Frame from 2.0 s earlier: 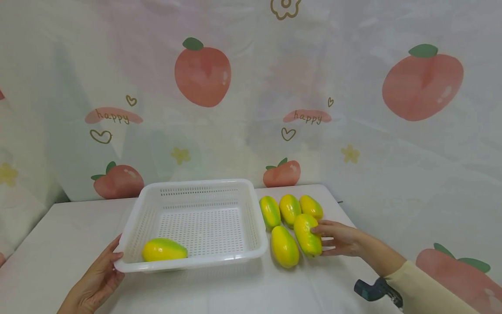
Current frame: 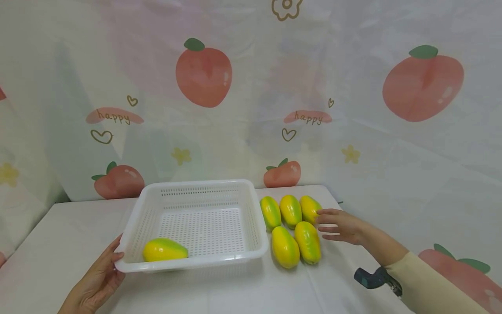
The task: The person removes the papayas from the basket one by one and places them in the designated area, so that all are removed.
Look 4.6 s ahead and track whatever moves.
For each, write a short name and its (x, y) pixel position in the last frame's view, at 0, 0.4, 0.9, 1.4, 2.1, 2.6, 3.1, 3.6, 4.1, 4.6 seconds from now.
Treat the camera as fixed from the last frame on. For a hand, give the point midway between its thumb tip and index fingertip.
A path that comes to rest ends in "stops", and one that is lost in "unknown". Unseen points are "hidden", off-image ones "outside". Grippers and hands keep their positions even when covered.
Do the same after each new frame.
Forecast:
right hand: (325, 217) (295, 200) (251, 196) (217, 205) (192, 220) (180, 228) (177, 236) (176, 243) (175, 245) (177, 238)

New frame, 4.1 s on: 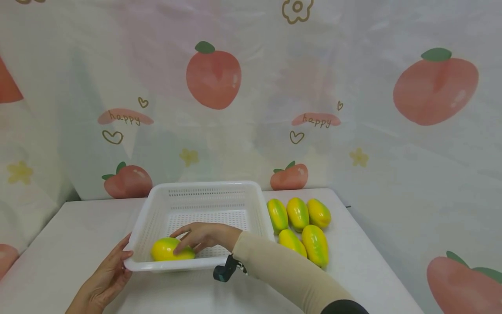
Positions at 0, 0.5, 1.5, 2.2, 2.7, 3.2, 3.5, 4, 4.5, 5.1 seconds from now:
yellow-green papaya: (173, 250) (175, 245) (180, 226) (196, 224) (208, 225) (220, 226) (224, 226) (231, 222) (246, 219) (274, 215)
right hand: (183, 245) (185, 238) (195, 218) (209, 219) (221, 218) (235, 217) (239, 216) (248, 212) (262, 210) (289, 207)

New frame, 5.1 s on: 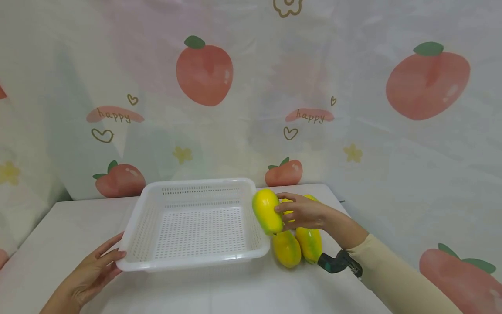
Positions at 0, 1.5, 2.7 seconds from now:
yellow-green papaya: (267, 212) (335, 223) (335, 236)
right hand: (283, 203) (350, 216) (349, 229)

